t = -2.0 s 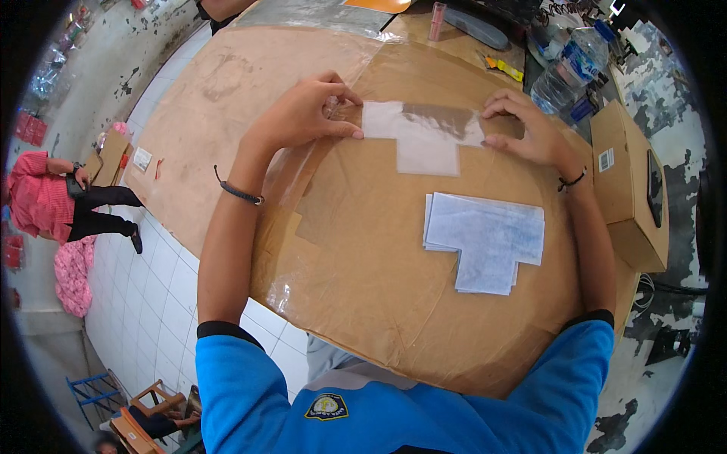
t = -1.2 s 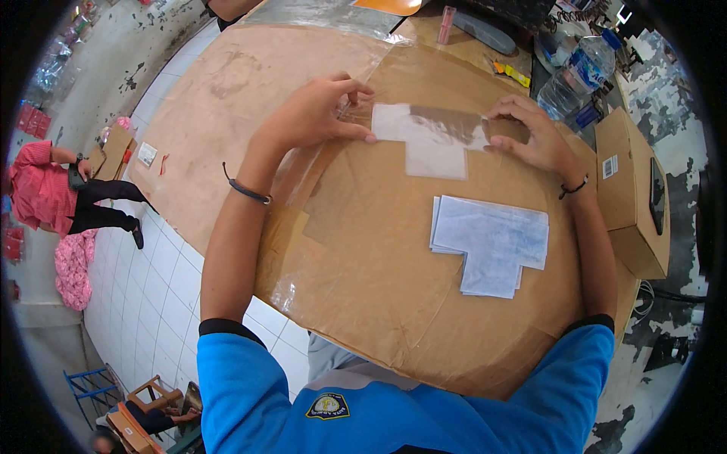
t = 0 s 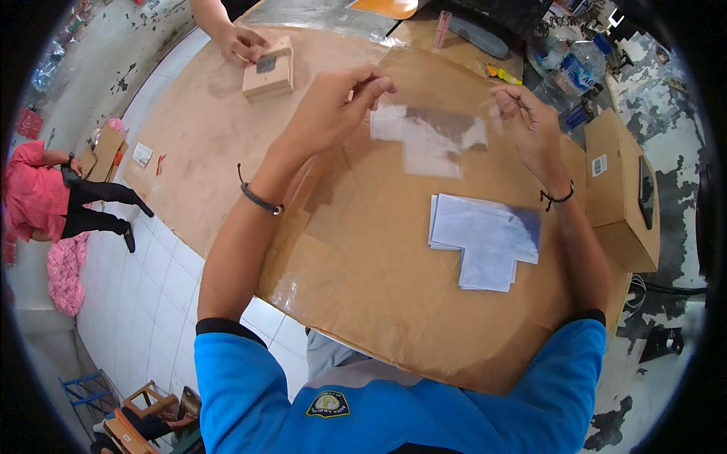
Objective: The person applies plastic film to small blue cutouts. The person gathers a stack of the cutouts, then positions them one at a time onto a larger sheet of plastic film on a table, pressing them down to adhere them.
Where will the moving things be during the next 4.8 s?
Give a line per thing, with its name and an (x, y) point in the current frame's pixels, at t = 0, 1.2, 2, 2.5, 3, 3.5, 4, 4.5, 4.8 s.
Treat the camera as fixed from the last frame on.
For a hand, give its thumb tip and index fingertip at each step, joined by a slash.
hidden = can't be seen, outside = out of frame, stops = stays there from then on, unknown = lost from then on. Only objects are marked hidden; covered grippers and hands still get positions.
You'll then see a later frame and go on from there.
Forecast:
clear T-shaped plastic film: (441, 116) (277, 98) (281, 92) stops
left hand: (388, 85)/(388, 89) (243, 91)/(235, 112) (244, 83)/(237, 105) (245, 83)/(238, 106) (231, 77)/(232, 93) (403, 185)/(410, 132) (426, 253)/(448, 198) (410, 251)/(434, 193) (395, 232)/(420, 189)
right hand: (496, 98)/(491, 93) (322, 68)/(338, 81) (323, 56)/(335, 67) (326, 57)/(335, 69) unknown

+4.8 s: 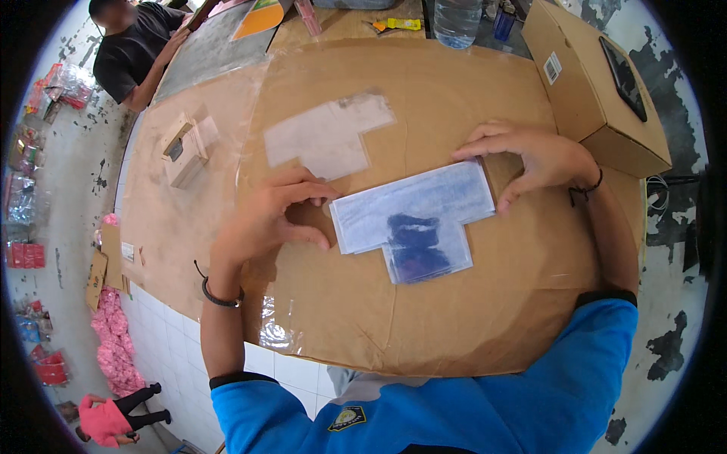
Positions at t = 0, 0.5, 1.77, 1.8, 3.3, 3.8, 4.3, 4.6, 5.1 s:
left hand: (329, 247)/(336, 194) (339, 244)/(342, 193) (376, 252)/(354, 193) (376, 252)/(354, 193) (380, 252)/(358, 195) (380, 253)/(360, 196) stops
right hand: (502, 218)/(456, 159) (508, 229)/(459, 158) (385, 250)/(365, 191) (386, 250)/(366, 192) (396, 246)/(372, 208) (393, 244)/(378, 206) (388, 239)/(375, 195) (392, 242)/(379, 208) (389, 236)/(380, 205)

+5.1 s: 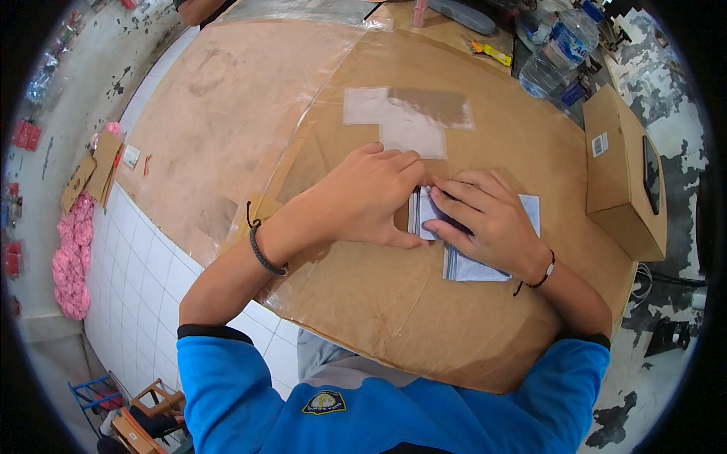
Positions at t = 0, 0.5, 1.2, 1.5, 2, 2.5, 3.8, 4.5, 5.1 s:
left hand: (417, 240)/(422, 185) (418, 241)/(419, 186) (415, 239)/(418, 185) (414, 241)/(417, 186) (417, 239)/(416, 186) (421, 241)/(418, 187) (420, 248)/(422, 199) (433, 250)/(435, 187) (443, 259)/(456, 179)
right hand: (433, 229)/(438, 198) (436, 234)/(440, 206) (440, 244)/(444, 212) (435, 234)/(442, 191) (433, 248)/(447, 204) (434, 245)/(445, 192) (442, 240)/(451, 207) (445, 269)/(450, 191) (458, 251)/(466, 197)

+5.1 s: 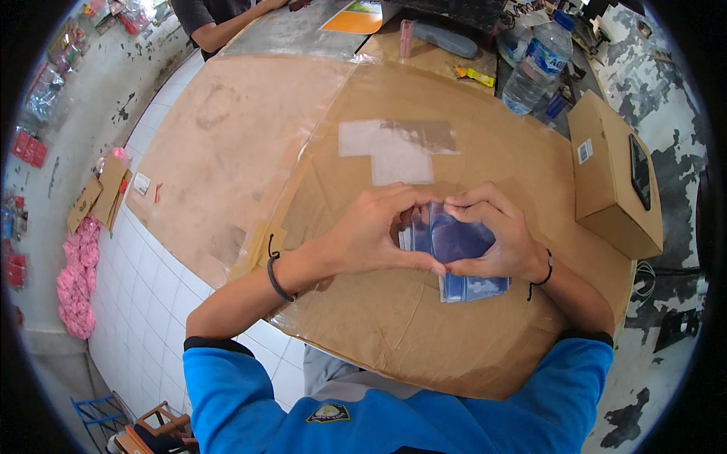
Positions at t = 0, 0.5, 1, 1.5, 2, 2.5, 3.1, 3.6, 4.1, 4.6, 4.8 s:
stack of blue T-shaped cutouts: (466, 244) (464, 240) (460, 239) (453, 246) (461, 245) (460, 250) (470, 248) (463, 247) (449, 244) (446, 250) (443, 252)
left hand: (434, 275)/(443, 201) (431, 271)/(442, 206) (434, 290)/(437, 212) (434, 293)/(421, 242) (439, 295)/(435, 250) (453, 245)/(447, 269) (447, 237)/(442, 270) (435, 220)/(436, 248) (402, 269)/(409, 212) (402, 270)/(401, 216) (402, 266)/(403, 213)
right hand: (449, 267)/(452, 217) (440, 266)/(436, 197) (444, 269)/(444, 210) (448, 268)/(447, 216) (446, 279)/(442, 211) (441, 283)/(450, 231) (444, 287)/(454, 230) (440, 287)/(449, 225) (442, 280)/(442, 214) (438, 280)/(436, 223) (434, 275)/(434, 217)

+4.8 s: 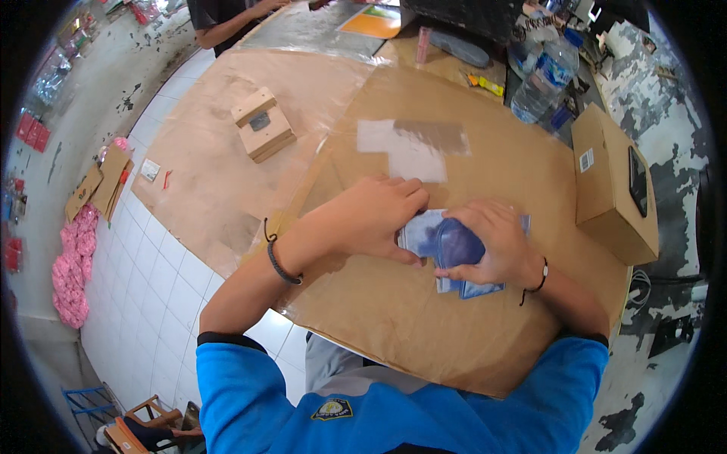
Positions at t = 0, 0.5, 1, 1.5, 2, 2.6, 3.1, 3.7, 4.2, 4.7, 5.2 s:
clear T-shaped plastic film: (415, 144) (415, 144) (415, 144) (413, 147) (410, 138) (247, 125) (278, 144) (273, 140) (273, 138) (270, 132) (270, 132)
stack of blue T-shaped cutouts: (461, 243) (458, 245) (455, 239) (439, 235) stops
left hand: (413, 261)/(416, 211) (419, 261)/(420, 210) (424, 259)/(430, 205) (385, 176)/(392, 157) (384, 134)/(380, 109) (219, 122)/(223, 135) (246, 145)/(242, 163) (239, 136)/(234, 158) (240, 136)/(236, 158) (235, 121)/(241, 136) (342, 176)/(344, 132)
right hand: (444, 271)/(447, 214) (442, 269)/(447, 212) (453, 263)/(457, 189) (443, 160)/(440, 110) (442, 129)/(447, 119) (273, 97)/(289, 98) (307, 106)/(325, 116) (304, 99)/(317, 110) (305, 98)/(318, 108) (310, 64)/(318, 66) (527, 121)/(531, 119)

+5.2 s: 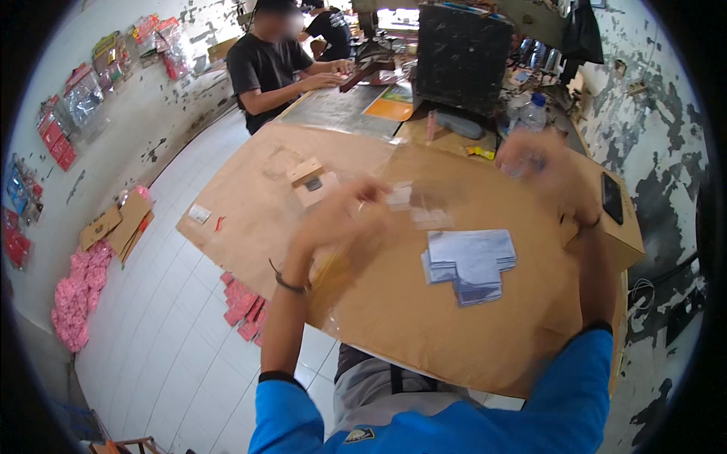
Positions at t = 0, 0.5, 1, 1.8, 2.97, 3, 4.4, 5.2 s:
stack of blue T-shaped cutouts: (470, 261) (472, 263) (464, 288) (463, 296) (464, 303) (464, 303) (464, 286) (475, 296)
left hand: (386, 223)/(385, 192) (439, 306)/(438, 248) (430, 317)/(423, 261) (434, 320)/(429, 280) (428, 327)/(446, 294) (429, 328)/(446, 294) (425, 314)/(414, 272) (433, 310)/(427, 289)
right hand: (507, 170)/(510, 168) (505, 283)/(493, 239) (500, 297)/(489, 261) (500, 303)/(488, 275) (512, 316)/(493, 282) (513, 316)/(493, 282) (498, 306)/(496, 273) (505, 303)/(492, 284)

